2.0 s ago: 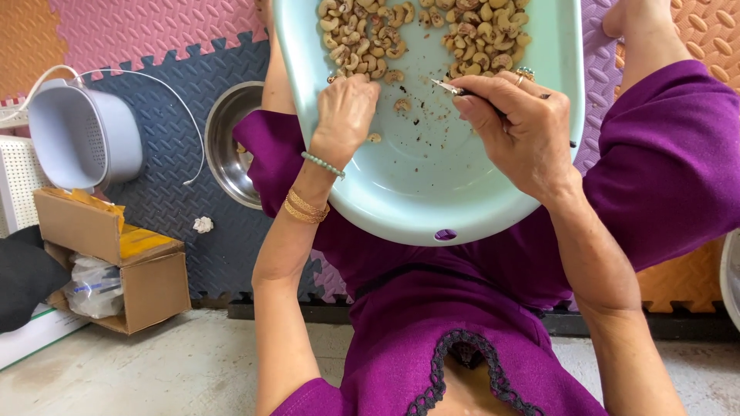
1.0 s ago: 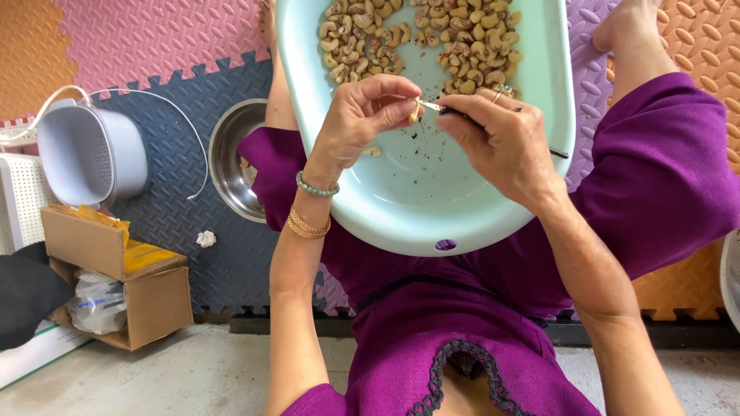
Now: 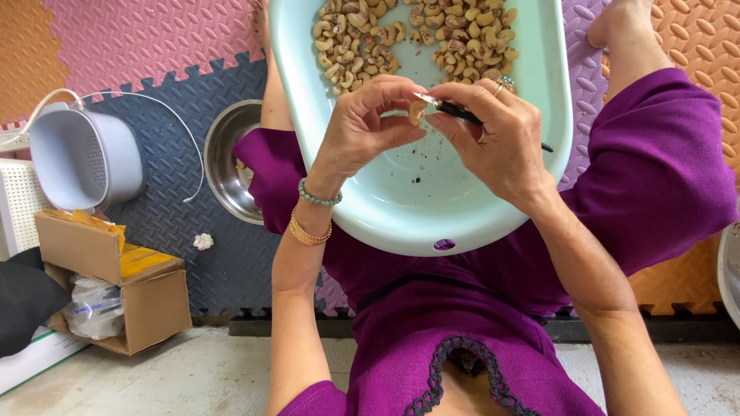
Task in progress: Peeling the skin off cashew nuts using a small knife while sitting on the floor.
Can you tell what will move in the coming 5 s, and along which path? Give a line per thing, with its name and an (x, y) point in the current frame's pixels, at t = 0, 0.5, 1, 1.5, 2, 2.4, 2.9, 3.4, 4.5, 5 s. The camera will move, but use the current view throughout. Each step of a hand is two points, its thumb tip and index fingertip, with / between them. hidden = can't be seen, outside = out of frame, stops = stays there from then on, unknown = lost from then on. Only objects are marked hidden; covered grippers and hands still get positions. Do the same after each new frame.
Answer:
cashew nut: (417, 111) (421, 107) (412, 97) (412, 83) (408, 81) (409, 82) (409, 82) (411, 89) (402, 85) (402, 87)
left hand: (421, 138)/(420, 99) (420, 128)/(416, 93) (401, 98)/(406, 76) (408, 108)/(409, 66) (403, 105)/(400, 69) (398, 102)/(395, 74) (399, 101)/(398, 72) (399, 105)/(401, 59) (383, 85)/(395, 68) (385, 92)/(394, 74)
right hand: (429, 120)/(435, 90) (437, 112)/(439, 95) (431, 110)/(430, 90) (431, 102)/(431, 85) (433, 102)/(434, 89) (434, 102)/(435, 88) (436, 100)/(437, 90) (441, 96)/(442, 83) (432, 102)/(428, 86) (432, 99)/(428, 86)

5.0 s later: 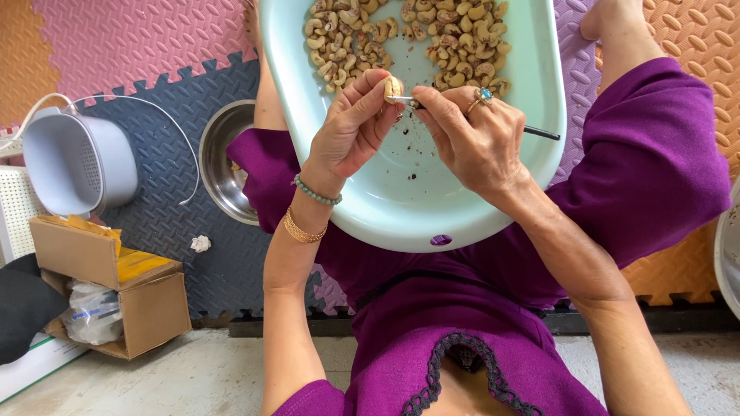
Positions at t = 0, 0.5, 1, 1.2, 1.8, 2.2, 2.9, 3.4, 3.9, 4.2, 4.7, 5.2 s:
cashew nut: (393, 89) (393, 93) (394, 92) (403, 107) (394, 91) (403, 107) (391, 87) (391, 90) (395, 92) (393, 88) (400, 104) (385, 90)
left hand: (376, 94)/(384, 76) (377, 96)/(383, 79) (376, 96)/(382, 77) (388, 106)/(394, 93) (377, 94)/(383, 76) (388, 105)/(392, 87) (379, 93)/(380, 74) (379, 97)/(377, 78) (392, 111)/(386, 85) (392, 111)/(383, 81) (397, 126)/(390, 94) (378, 101)/(373, 70)

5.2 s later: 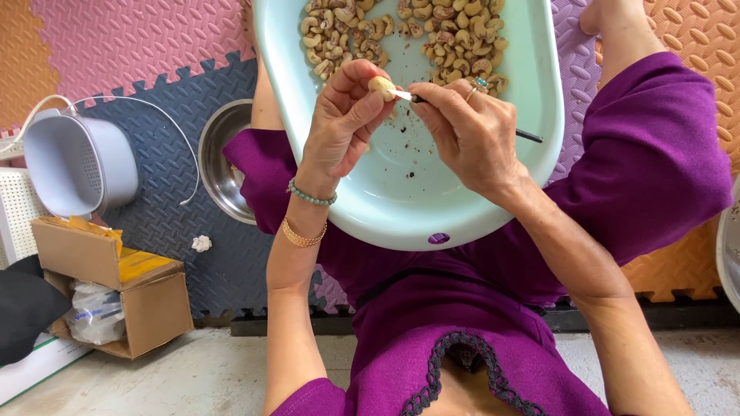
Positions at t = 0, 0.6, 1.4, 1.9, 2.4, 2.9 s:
small black-handled knife: (452, 111) (450, 111) (447, 113) (457, 99) (456, 113) (465, 95)
cashew nut: (382, 88) (384, 90) (381, 90) (384, 101) (388, 97) (391, 117)
left hand: (374, 100)/(369, 68) (380, 106)/(366, 86) (377, 107)/(361, 85) (383, 112)/(363, 83) (388, 115)/(357, 78) (385, 132)/(367, 89)
right hand: (416, 102)/(415, 87) (415, 102)/(414, 88) (412, 108)/(410, 92) (422, 89)/(423, 74) (418, 102)/(416, 93) (432, 81)/(430, 69)

